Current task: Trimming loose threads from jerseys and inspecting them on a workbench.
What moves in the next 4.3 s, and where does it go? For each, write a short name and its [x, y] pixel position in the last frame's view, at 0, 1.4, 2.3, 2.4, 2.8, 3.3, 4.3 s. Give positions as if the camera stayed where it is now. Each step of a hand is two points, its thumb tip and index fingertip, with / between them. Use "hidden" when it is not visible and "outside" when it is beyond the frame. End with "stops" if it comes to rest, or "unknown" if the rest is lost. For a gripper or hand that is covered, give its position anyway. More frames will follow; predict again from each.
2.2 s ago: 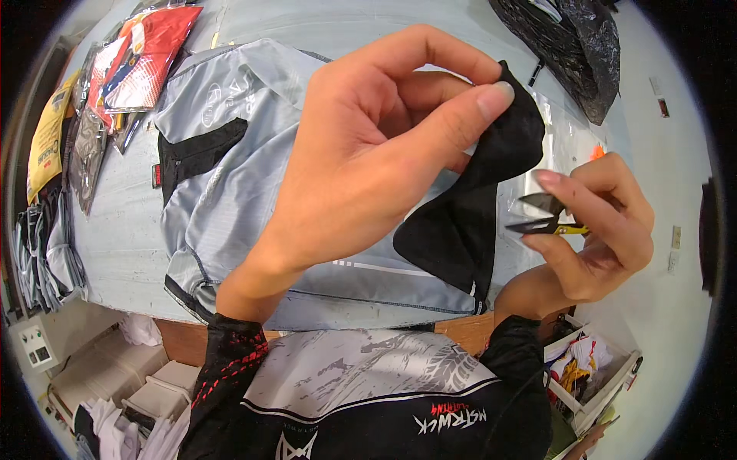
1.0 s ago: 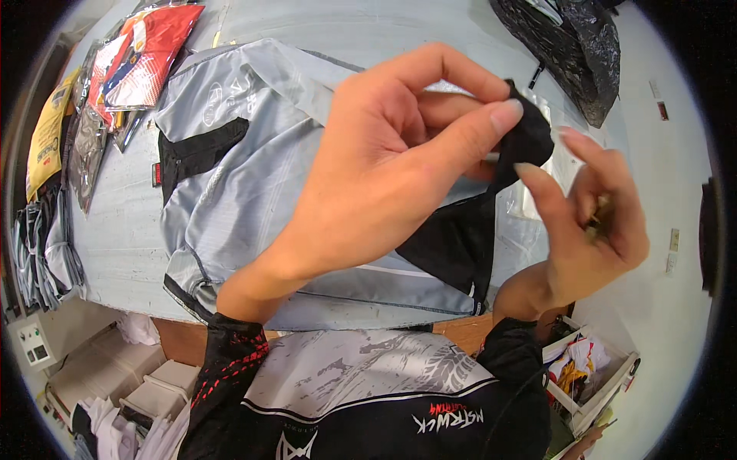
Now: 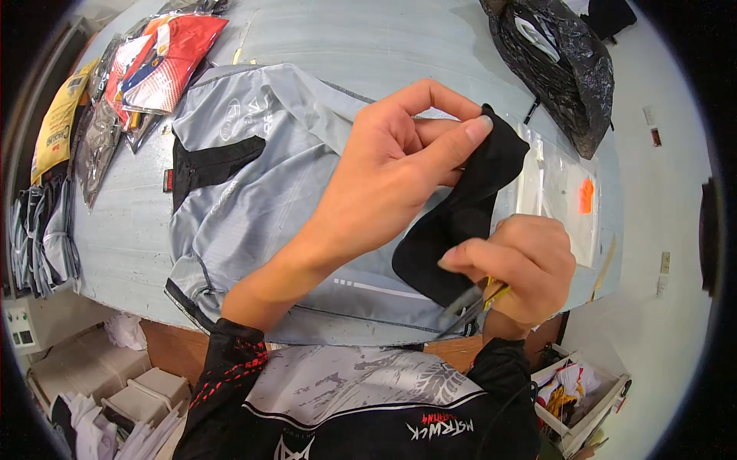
light blue-grey jersey with black collar: [295, 193] [319, 189] stops
yellow-handled thread snips: [488, 294] [543, 213] [565, 212] [574, 212] [559, 209] [557, 208] [581, 214]
left hand: [479, 124]/[479, 122] [479, 127]/[476, 99] stops
right hand: [467, 271]/[461, 255] [521, 187]/[557, 150] [547, 190]/[572, 157] [556, 191]/[578, 157] [529, 194]/[568, 151] [531, 193]/[568, 151] [554, 192]/[592, 153]

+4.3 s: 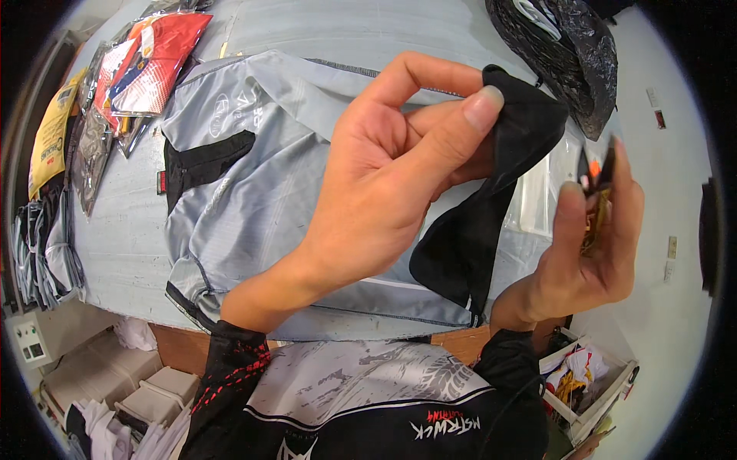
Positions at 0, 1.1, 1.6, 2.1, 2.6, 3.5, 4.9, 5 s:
yellow-handled thread snips: [597, 205] [584, 198] [571, 200] [587, 197] [569, 201] [573, 210] [608, 148] [600, 149]
left hand: [472, 98]/[474, 74] [466, 89]/[480, 82] [465, 89]/[490, 81] [470, 87]/[489, 75] [480, 96]/[488, 73] [471, 98]/[482, 78] [493, 119]/[491, 114] [482, 116]/[480, 114]
right hand: [567, 180]/[608, 136] [557, 180]/[588, 135] [537, 180]/[578, 133] [559, 176]/[598, 135] [542, 182]/[577, 137] [539, 197]/[581, 140] [587, 118]/[574, 112] [601, 121]/[581, 120]

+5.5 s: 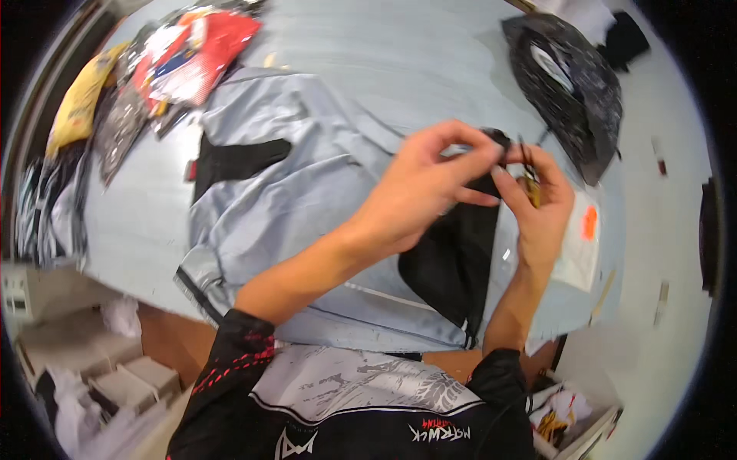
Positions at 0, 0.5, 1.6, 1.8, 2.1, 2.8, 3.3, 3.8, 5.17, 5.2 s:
light blue-grey jersey with black collar: [334, 205] [320, 222] [298, 197] [289, 202] [288, 198] [289, 202] [287, 199] [281, 197] [281, 204] [282, 205]
yellow-handled thread snips: [531, 182] [560, 180] [332, 120] [319, 141] [326, 142] [329, 130] [320, 141] [327, 132] [308, 144] [307, 144]
left hand: [489, 149]/[499, 151] [528, 197]/[543, 177] [278, 165]/[270, 157] [287, 175]/[280, 169] [277, 153]/[278, 137] [280, 159]/[279, 151] [278, 163]/[278, 154] [279, 165]/[275, 156] [288, 167]/[286, 153] [288, 167]/[288, 155]
right hand: [500, 176]/[511, 153] [538, 175]/[541, 156] [314, 126]/[320, 132] [300, 151]/[306, 145] [310, 155]/[313, 151] [325, 127]/[322, 130] [301, 154]/[305, 152] [305, 147]/[310, 143] [293, 153]/[296, 157] [292, 154]/[295, 157]

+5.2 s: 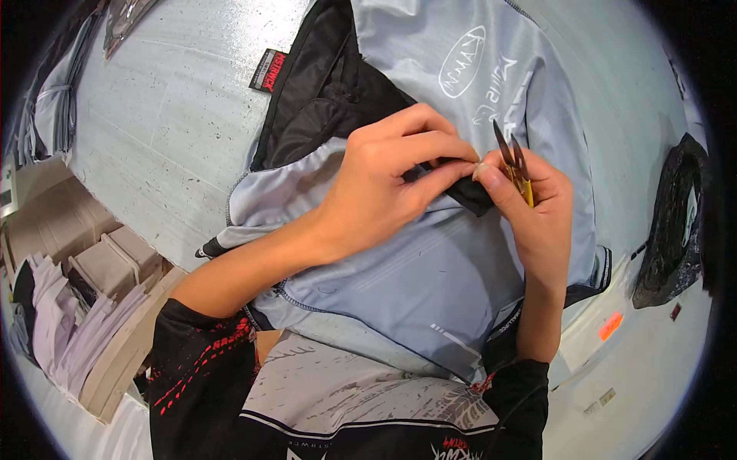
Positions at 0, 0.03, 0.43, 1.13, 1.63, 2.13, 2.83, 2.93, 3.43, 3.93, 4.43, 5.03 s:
light blue-grey jersey with black collar: [426, 242] [426, 242] [422, 240] [419, 242] [420, 247] [427, 248] [427, 240] [425, 241] [400, 247] [413, 242] [421, 238] [421, 239]
yellow-handled thread snips: [522, 178] [522, 180] [550, 190] [515, 208] [546, 195] [538, 159] [528, 161] [531, 163] [527, 159] [523, 171] [519, 186] [516, 186]
left hand: [455, 171]/[466, 148] [454, 170]/[465, 152] [455, 143]/[458, 136] [453, 145]/[458, 137] [446, 141]/[455, 133] [454, 168]/[469, 159] [433, 158]/[439, 157] [327, 31]/[340, 31] [310, 39]/[304, 28] [358, 61]/[363, 21] [310, 16]/outside [284, 18]/[254, 2]
right hand: [490, 173]/[483, 172] [488, 174]/[481, 173] [517, 182]/[520, 147] [490, 195]/[492, 161] [505, 194]/[520, 171] [519, 153]/[508, 173] [510, 152]/[502, 175] [514, 152]/[507, 175] [511, 150]/[506, 174] [503, 169]/[498, 175] [494, 184]/[493, 194] [496, 188]/[494, 199]

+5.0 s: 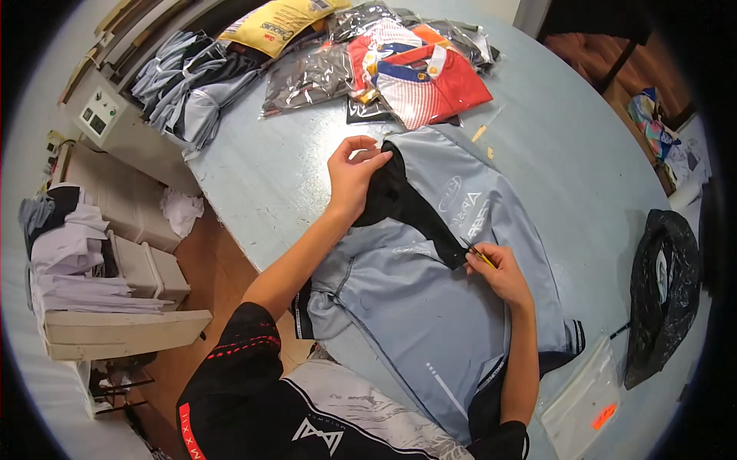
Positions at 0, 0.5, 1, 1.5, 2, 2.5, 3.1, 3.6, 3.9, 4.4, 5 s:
yellow-handled thread snips: [483, 258] [482, 253] [481, 252] [482, 249] [482, 249] [484, 246] stops
left hand: [386, 158]/[376, 145] [390, 169]/[399, 148] [405, 155]/[405, 143] [361, 136]/[364, 130] [401, 155]/[411, 146] [373, 140]/[376, 138] [383, 147]/[390, 137] [386, 184]/[374, 167] [353, 164]/[353, 149] [353, 190]/[361, 187] [327, 178]/[329, 174]
right hand: [470, 258]/[470, 267] [471, 255]/[470, 265] [471, 254]/[467, 264] [472, 251]/[468, 259] [473, 250]/[468, 258] [473, 248]/[469, 257] stops

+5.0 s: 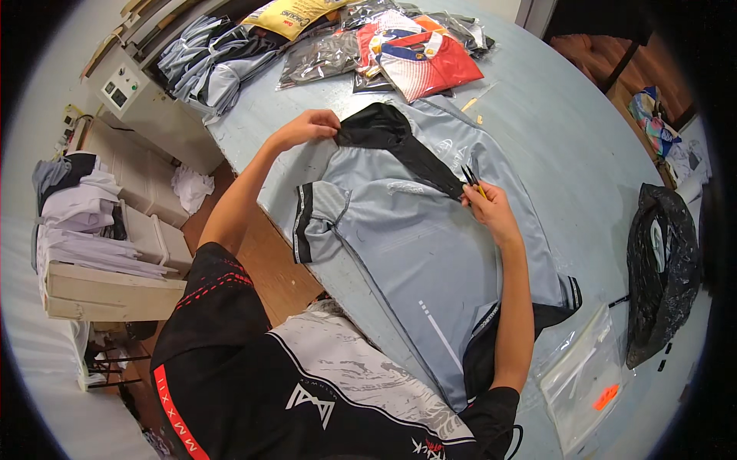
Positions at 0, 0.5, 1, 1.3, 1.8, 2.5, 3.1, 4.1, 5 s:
light blue-grey jersey with black collar: [426, 230] [426, 229] [427, 231] [427, 230] [420, 227] [390, 195] stops
yellow-handled thread snips: [477, 187] [477, 186] [476, 187] [475, 188] [472, 175] [434, 157] [447, 154] [432, 155] [435, 152]
left hand: [338, 129]/[340, 128] [396, 124]/[385, 122] [398, 125]/[390, 122] [405, 125]/[401, 123] [409, 142]/[412, 120] [404, 142]/[409, 129] stops
right hand: [467, 186]/[466, 199] [467, 186]/[466, 198] [468, 189]/[465, 198] [467, 189]/[465, 200] [470, 175]/[468, 168] [424, 164]/[430, 143] [439, 162]/[445, 146] [427, 160]/[430, 148] [433, 158]/[434, 147]

